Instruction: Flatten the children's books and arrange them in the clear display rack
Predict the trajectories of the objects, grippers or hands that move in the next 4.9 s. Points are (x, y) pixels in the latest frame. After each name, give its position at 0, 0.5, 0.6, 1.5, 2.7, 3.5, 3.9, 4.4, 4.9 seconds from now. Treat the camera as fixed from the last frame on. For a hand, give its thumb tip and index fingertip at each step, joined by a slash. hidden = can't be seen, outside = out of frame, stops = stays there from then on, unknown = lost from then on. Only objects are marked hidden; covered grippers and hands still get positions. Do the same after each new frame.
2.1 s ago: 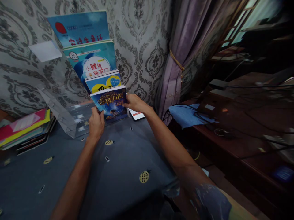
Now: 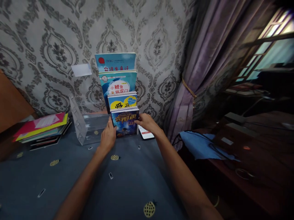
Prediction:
left hand: (115, 127)/(111, 116) (114, 126)/(112, 116) (114, 125)/(113, 117) (114, 126)/(113, 119) (113, 128)/(112, 118) (113, 126)/(112, 117) (106, 126)/(110, 117) (101, 123)/(104, 116) (95, 118)/(99, 112)
right hand: (135, 121)/(135, 120) (136, 122)/(134, 120) (136, 122)/(134, 121) (137, 119)/(135, 115) (136, 109)/(134, 111) (133, 108)/(132, 106) (134, 109)/(133, 107) (136, 107)/(137, 101) (98, 149)/(93, 146)

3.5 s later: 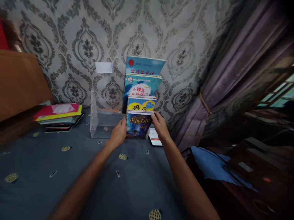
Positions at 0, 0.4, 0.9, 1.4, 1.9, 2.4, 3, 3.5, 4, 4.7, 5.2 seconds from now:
left hand: (126, 126)/(127, 116) (119, 124)/(124, 116) (115, 120)/(119, 114) (111, 115)/(115, 109) (100, 119)/(105, 117) (125, 125)/(122, 117) (127, 125)/(126, 122) (128, 124)/(127, 123) (128, 126)/(127, 118) unknown
right hand: (151, 112)/(148, 110) (151, 113)/(148, 110) (157, 111)/(157, 106) (111, 144)/(106, 140) (104, 153)/(101, 149) (161, 121)/(157, 121) (156, 113)/(149, 116) (155, 113)/(149, 115) (153, 114)/(147, 116) (158, 101)/(148, 104) (155, 103)/(148, 105)

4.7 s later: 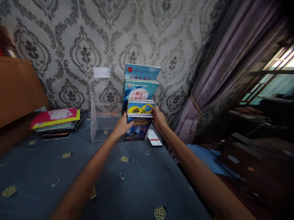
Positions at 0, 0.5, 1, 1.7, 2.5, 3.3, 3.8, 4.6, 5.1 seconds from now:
right hand: (156, 104)/(146, 107) (154, 106)/(147, 108) (158, 109)/(151, 110) (153, 118)/(147, 114) (154, 115)/(147, 114) (153, 113)/(146, 115) (152, 113)/(146, 115) (153, 116)/(146, 115) (152, 117)/(146, 114)

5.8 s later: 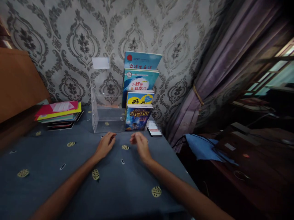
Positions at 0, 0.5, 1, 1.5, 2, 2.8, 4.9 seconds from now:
left hand: (115, 138)/(117, 136) (114, 143)/(117, 142) (114, 137)/(119, 135) (122, 117)/(122, 113) stops
right hand: (136, 132)/(132, 137) (119, 146)/(116, 157) (118, 148)/(116, 159) (114, 153)/(111, 160) (113, 154)/(113, 163) (151, 127)/(145, 130) (155, 98)/(147, 100)

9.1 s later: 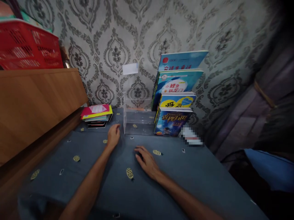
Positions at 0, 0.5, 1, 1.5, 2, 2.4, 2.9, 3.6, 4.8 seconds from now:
pink book with pale panel: (96, 109) (96, 109) (95, 111) (94, 112) (95, 117) (99, 143) (101, 147) (118, 173) (155, 169)
left hand: (117, 128)/(121, 125) (104, 112)/(103, 110) (100, 118)/(99, 116) (102, 117)/(100, 115) (96, 127)/(98, 125) (91, 158)/(96, 150) (95, 141)/(92, 134) (113, 155)/(114, 143) (144, 148)/(145, 143)
right hand: (136, 155)/(132, 151) (137, 155)/(133, 152) (137, 155)/(133, 153) (136, 155)/(133, 154) (136, 155)/(132, 155) (136, 157)/(132, 155) (135, 157)/(131, 155) (139, 153)/(136, 148) (148, 151)/(143, 144)

